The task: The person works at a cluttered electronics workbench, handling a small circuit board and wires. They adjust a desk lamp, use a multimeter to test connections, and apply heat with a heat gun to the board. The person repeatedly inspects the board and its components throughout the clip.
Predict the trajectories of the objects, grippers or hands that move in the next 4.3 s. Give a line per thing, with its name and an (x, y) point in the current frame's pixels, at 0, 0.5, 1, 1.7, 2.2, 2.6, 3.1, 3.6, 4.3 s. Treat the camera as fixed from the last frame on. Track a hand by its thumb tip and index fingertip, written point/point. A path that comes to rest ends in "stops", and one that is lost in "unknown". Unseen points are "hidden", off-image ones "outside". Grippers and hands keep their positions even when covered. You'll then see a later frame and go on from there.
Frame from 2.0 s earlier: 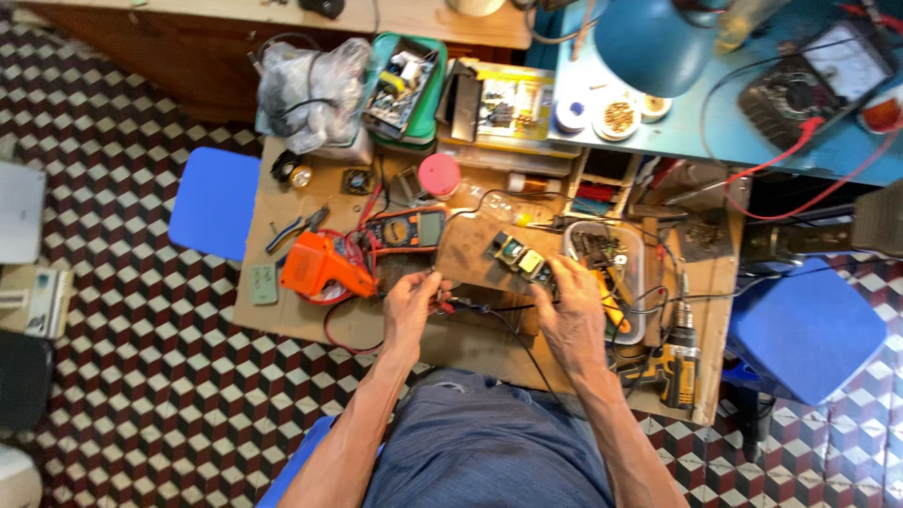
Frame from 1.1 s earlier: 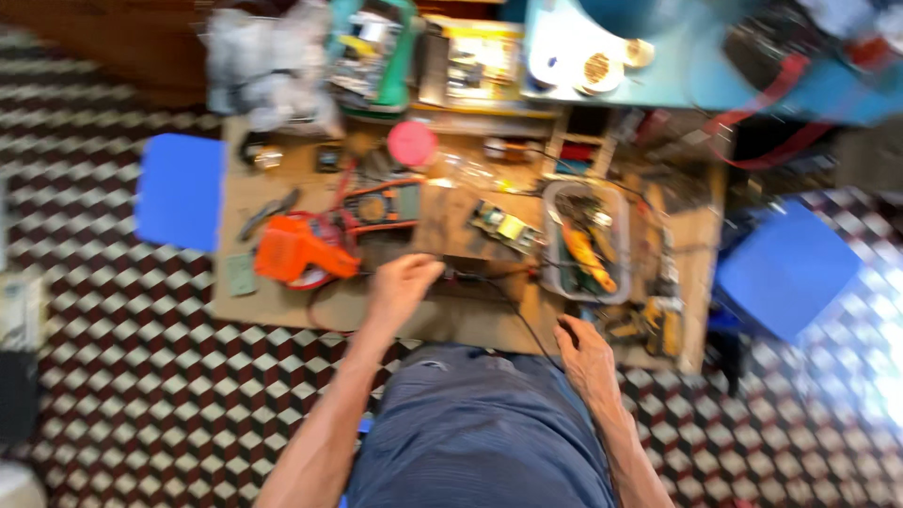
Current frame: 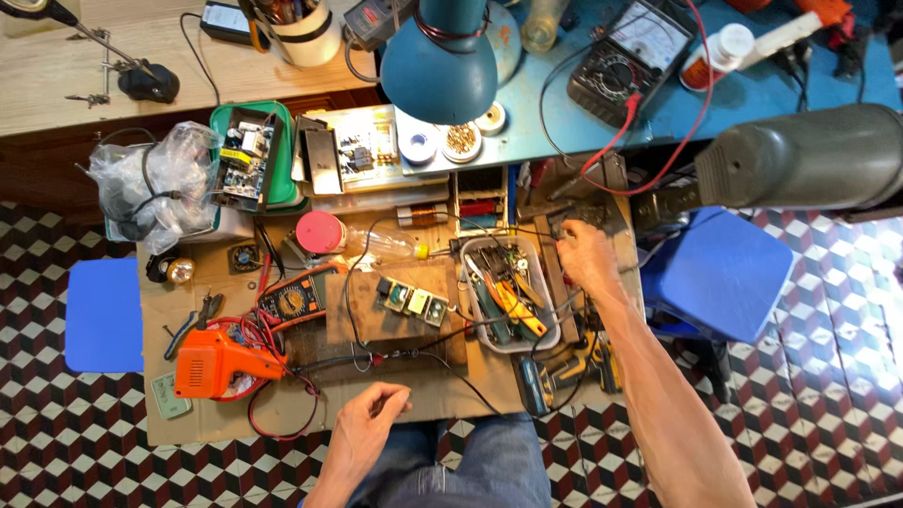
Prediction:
black power cord with plug: (564, 301) (543, 255) (525, 292) (542, 296) (552, 309) (553, 302) (536, 298) (537, 293) (506, 289)
left hand: (401, 395)/(404, 398) (432, 378)/(436, 379) (492, 299)/(506, 286) (465, 259)/(488, 254) (513, 282)/(513, 266) (515, 277)/(517, 263) (515, 279)/(521, 262) (505, 267)/(517, 254) (519, 294)/(533, 279)
right hand: (563, 238)/(566, 220) (538, 255)/(539, 248) (531, 289)/(521, 270) (579, 309)/(573, 294) (587, 317)/(587, 299) (578, 316)/(579, 301) (561, 311)/(549, 305) (566, 309)/(549, 316) (570, 291)/(562, 271)

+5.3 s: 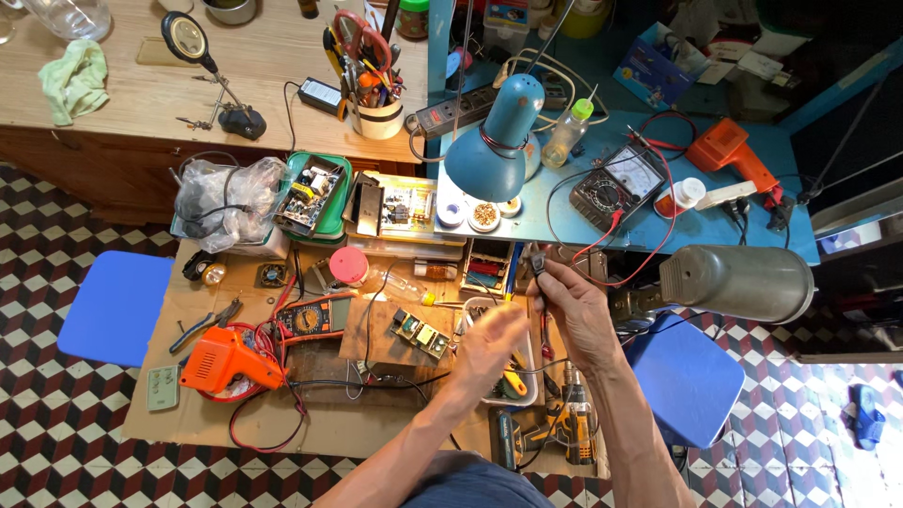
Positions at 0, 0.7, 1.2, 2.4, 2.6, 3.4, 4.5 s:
black power cord with plug: (538, 264) (506, 287) (554, 260) (517, 271) (491, 292) (486, 424) (470, 426)
flat wooden board: (395, 330) (395, 330) (395, 330) (404, 333) (414, 323) stops
left hand: (520, 323)/(521, 311) (474, 290)/(476, 285) (254, 312)/(285, 347) (387, 330)/(394, 307) (381, 316)/(388, 286) (341, 411)/(325, 404) (329, 401)/(327, 404)
right hand: (546, 279)/(533, 263) (518, 300)/(517, 288) (554, 277)/(567, 254) (513, 288)/(526, 270) (492, 303)/(507, 287) (477, 428)/(475, 425) (466, 414)/(462, 413)

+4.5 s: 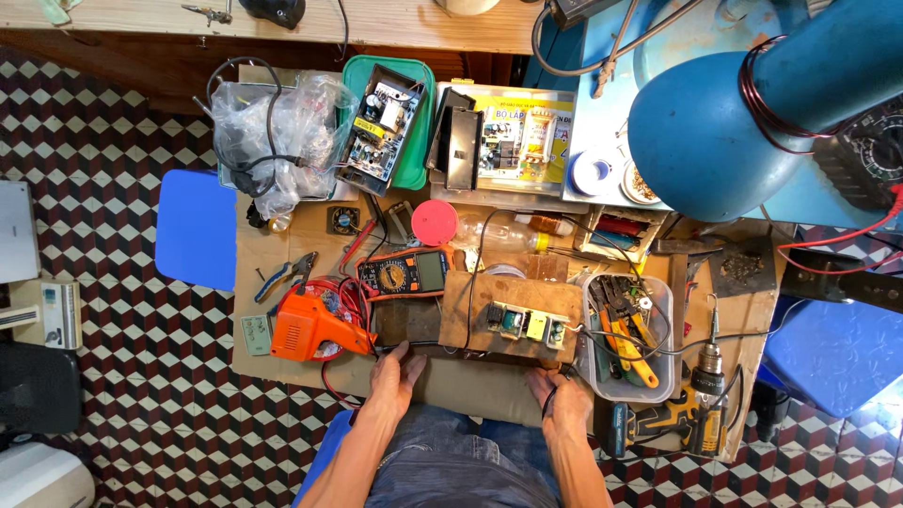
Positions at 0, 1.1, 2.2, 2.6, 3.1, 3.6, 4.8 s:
black power cord with plug: (555, 388) (549, 387) hidden (742, 69) outside outside outside
left hand: (402, 349)/(400, 345) (400, 323)/(398, 326) (462, 313)/(470, 284) (766, 140)/outside outside outside outside
right hand: (551, 376)/(546, 370) (553, 371)/(545, 365) outside (777, 105)/outside outside outside (897, 82)/(890, 53)

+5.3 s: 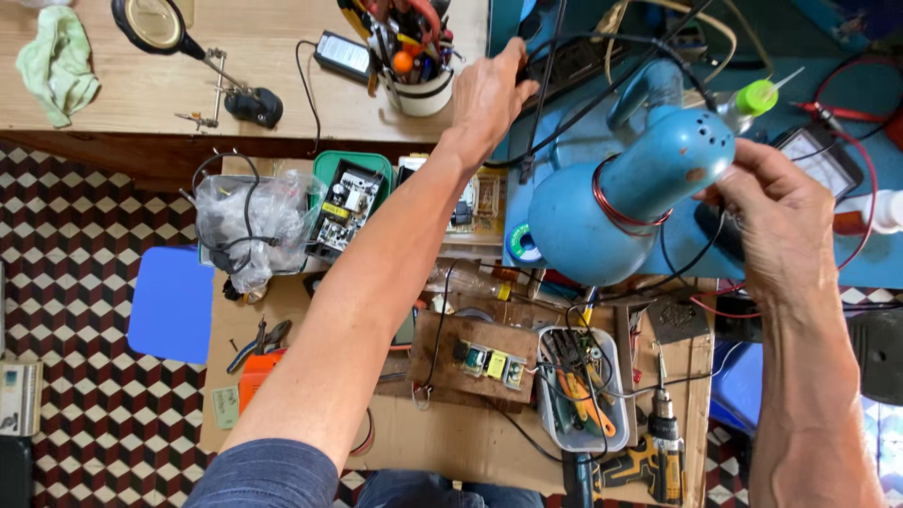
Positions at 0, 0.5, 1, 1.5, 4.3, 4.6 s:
black power cord with plug: (635, 42) (708, 245) (711, 246) (700, 257) (595, 338) (596, 455)

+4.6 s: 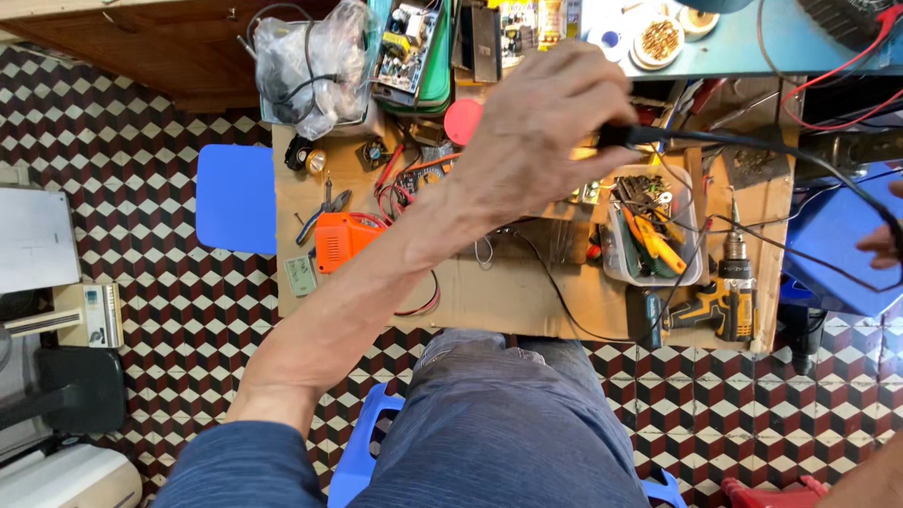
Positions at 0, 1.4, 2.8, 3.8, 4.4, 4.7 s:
small circuit board: (581, 192) (581, 192) (581, 192) (559, 179) (560, 184) (571, 178)
black power cord with plug: (705, 138) (717, 295) (687, 205) (617, 192) (607, 274) (613, 276)
thin black output wire: hidden (509, 175) (499, 132) stops
left hand: (631, 160)/(617, 120) (479, 243)/(469, 211) (458, 246)/(444, 227) (529, 204)/(532, 146) (532, 192)/(538, 160) (536, 197)/(546, 162)

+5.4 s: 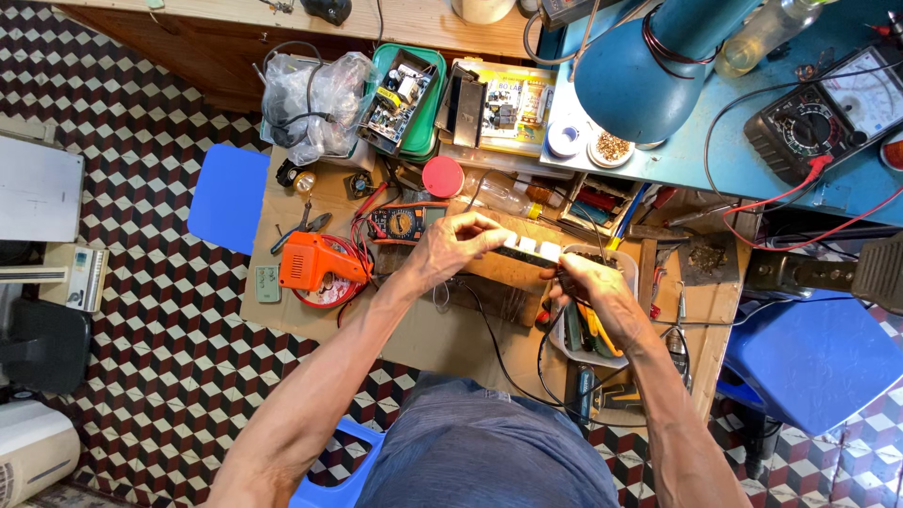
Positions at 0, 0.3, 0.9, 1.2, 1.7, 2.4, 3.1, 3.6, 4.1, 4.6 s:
left hand: (501, 236)/(501, 235) (497, 220)/(484, 243) (498, 215)/(477, 235) (497, 224)/(481, 234) (490, 222)/(480, 225) (514, 268)/(515, 232) (511, 271)/(518, 236) (532, 263)/(534, 217) (527, 260)/(526, 215) (500, 270)/(502, 205)
right hand: (565, 261)/(545, 270) (559, 274)/(553, 259) (562, 270)/(553, 262) (563, 269)/(552, 262) (571, 269)/(552, 260) (555, 285)/(552, 289) (563, 276)/(574, 270) (564, 275)/(565, 255) (571, 266)/(568, 251) (559, 271)/(566, 274)

